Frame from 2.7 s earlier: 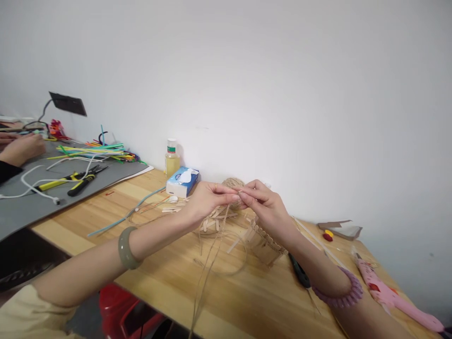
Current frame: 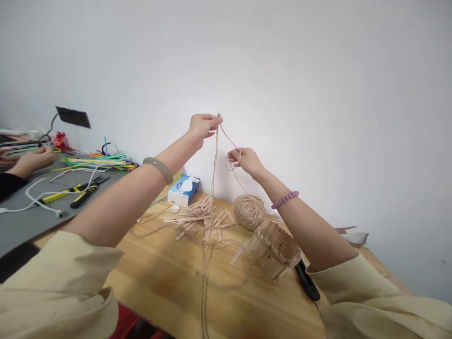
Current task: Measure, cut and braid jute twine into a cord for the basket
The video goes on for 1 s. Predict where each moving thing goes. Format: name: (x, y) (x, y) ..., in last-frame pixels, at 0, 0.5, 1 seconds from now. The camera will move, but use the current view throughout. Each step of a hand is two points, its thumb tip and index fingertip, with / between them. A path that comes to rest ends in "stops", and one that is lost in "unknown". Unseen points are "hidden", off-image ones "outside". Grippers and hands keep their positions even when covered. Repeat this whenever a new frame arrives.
jute twine strands: (214, 179) (240, 141) (225, 104)
left hand: (224, 121)/(219, 121) (206, 101)/(200, 106) (172, 97)/(161, 102)
right hand: (233, 152)/(228, 157) (285, 84)/(267, 100) unknown

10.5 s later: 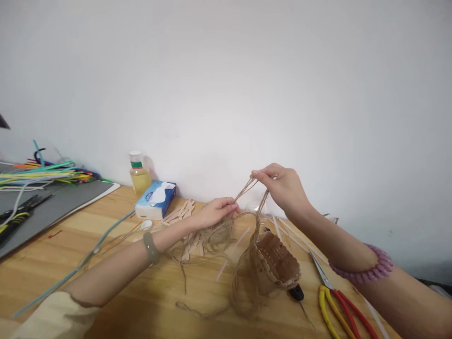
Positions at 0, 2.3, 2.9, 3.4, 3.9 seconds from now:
jute twine strands: (258, 217) (330, 134) (318, 184) (274, 249) (257, 202)
ball of jute twine: (218, 233) (185, 208) stops
left hand: (237, 205)/(240, 215) (217, 173)/(216, 179) (234, 134)/(233, 144) (237, 166)/(232, 177) (242, 179)/(235, 189)

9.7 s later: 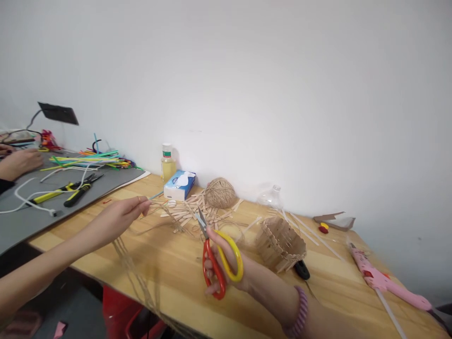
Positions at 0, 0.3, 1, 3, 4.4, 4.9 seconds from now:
jute twine strands: (134, 268) (131, 260) (131, 257) (160, 270) hidden hidden
scissors with red and yellow handles: (214, 248) (203, 231) (203, 230) (343, 279) (345, 286) (345, 286)
left hand: (151, 204)/(142, 214) (151, 197)/(145, 208) (150, 193)/(142, 204) (188, 193)/(169, 218) unknown
right hand: (209, 227)/(206, 257) (200, 214)/(198, 240) (201, 214)/(203, 238) (342, 281)/(353, 292) unknown

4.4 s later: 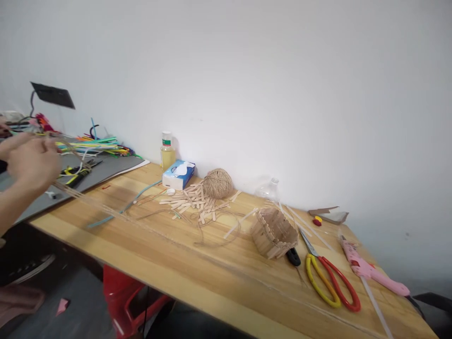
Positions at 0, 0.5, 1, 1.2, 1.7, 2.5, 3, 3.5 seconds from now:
jute twine strands: hidden hidden (207, 254) (247, 258) (267, 246) (269, 235) (267, 236) (258, 243)

